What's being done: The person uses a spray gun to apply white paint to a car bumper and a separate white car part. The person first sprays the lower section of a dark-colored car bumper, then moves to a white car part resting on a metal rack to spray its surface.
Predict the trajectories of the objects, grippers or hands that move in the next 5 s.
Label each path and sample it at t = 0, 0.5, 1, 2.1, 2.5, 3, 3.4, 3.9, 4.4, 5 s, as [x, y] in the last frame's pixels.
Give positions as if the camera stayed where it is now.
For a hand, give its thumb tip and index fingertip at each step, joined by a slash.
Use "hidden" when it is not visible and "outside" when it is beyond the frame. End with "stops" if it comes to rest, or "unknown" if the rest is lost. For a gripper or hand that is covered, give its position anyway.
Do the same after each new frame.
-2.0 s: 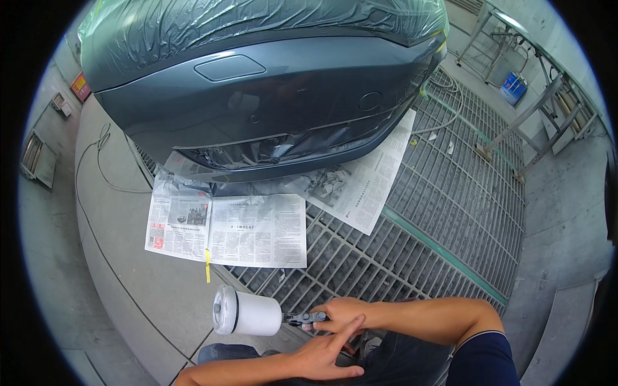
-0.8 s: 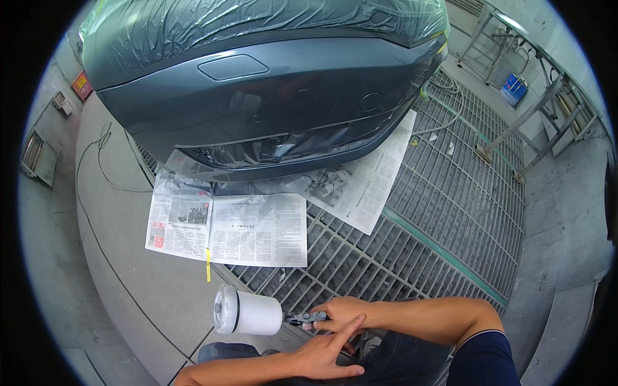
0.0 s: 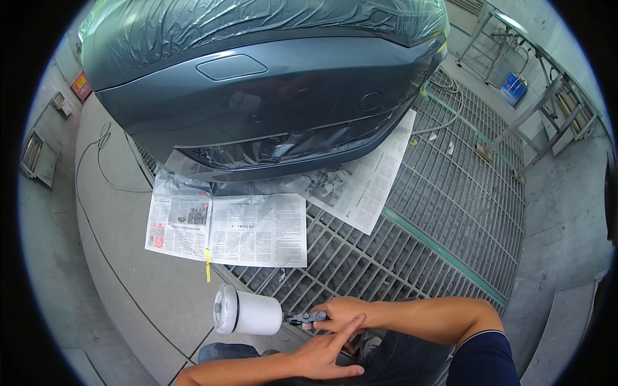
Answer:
left hand: [360, 368]/[359, 313] [361, 369]/[359, 312] [358, 369]/[358, 313] [343, 365]/[350, 313] stops
right hand: [315, 326]/[312, 311] [315, 326]/[314, 312] [314, 325]/[314, 312] [314, 324]/[322, 320] [312, 325]/[322, 321] [313, 326]/[325, 327] [310, 326]/[329, 329] [316, 326]/[322, 322] stops

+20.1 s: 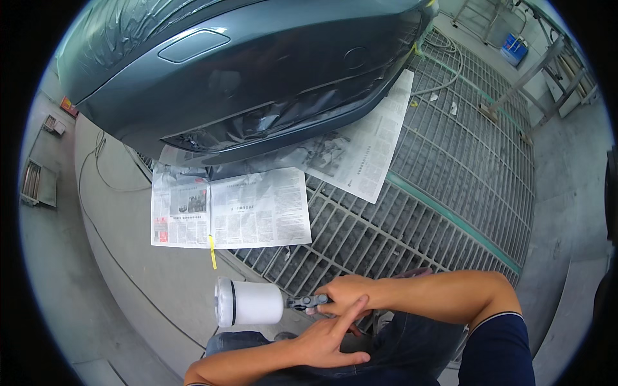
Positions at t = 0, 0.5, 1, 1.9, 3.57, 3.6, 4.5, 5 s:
spray gun with white paint cup: [269, 303] [272, 303] [274, 302] [278, 301] [282, 295] [283, 293] [295, 268] [305, 256]
left hand: [363, 357]/[360, 296] [368, 358]/[363, 293] [368, 357]/[363, 293] [369, 351]/[364, 292] [372, 351]/[369, 291] [372, 352]/[368, 291] [376, 348]/[376, 338] [390, 337]/[387, 330]
right hand: [317, 310]/[318, 300] [321, 308]/[318, 299] [322, 309]/[319, 293] [322, 310]/[318, 293] [323, 306]/[321, 296] [324, 305]/[321, 295] [317, 286]/[314, 274] [319, 281]/[322, 274]

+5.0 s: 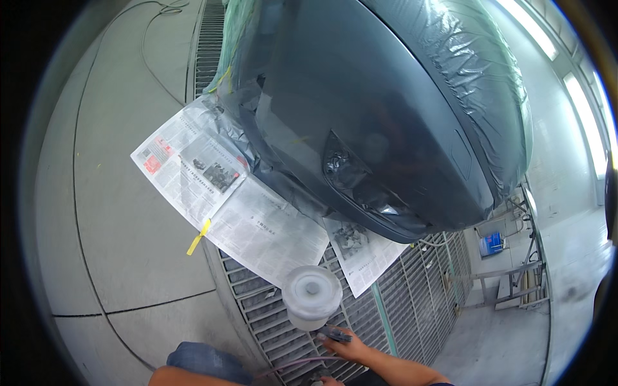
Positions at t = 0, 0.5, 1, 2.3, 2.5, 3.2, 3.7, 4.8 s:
spray gun with white paint cup: [313, 313] [311, 317] [293, 322] [304, 325] [304, 323] [301, 335] [299, 348] [320, 312]
left hand: outside outside outside outside outside/[381, 380] outside/[388, 367] outside/[382, 376] [305, 379]/[301, 368]
right hand: [320, 340]/[317, 334] [319, 343]/[319, 337] [317, 348]/[312, 333] [335, 351]/[328, 336] [336, 352]/[329, 336] [338, 362]/[330, 343] [338, 369]/[327, 352] [346, 346]/[339, 331]

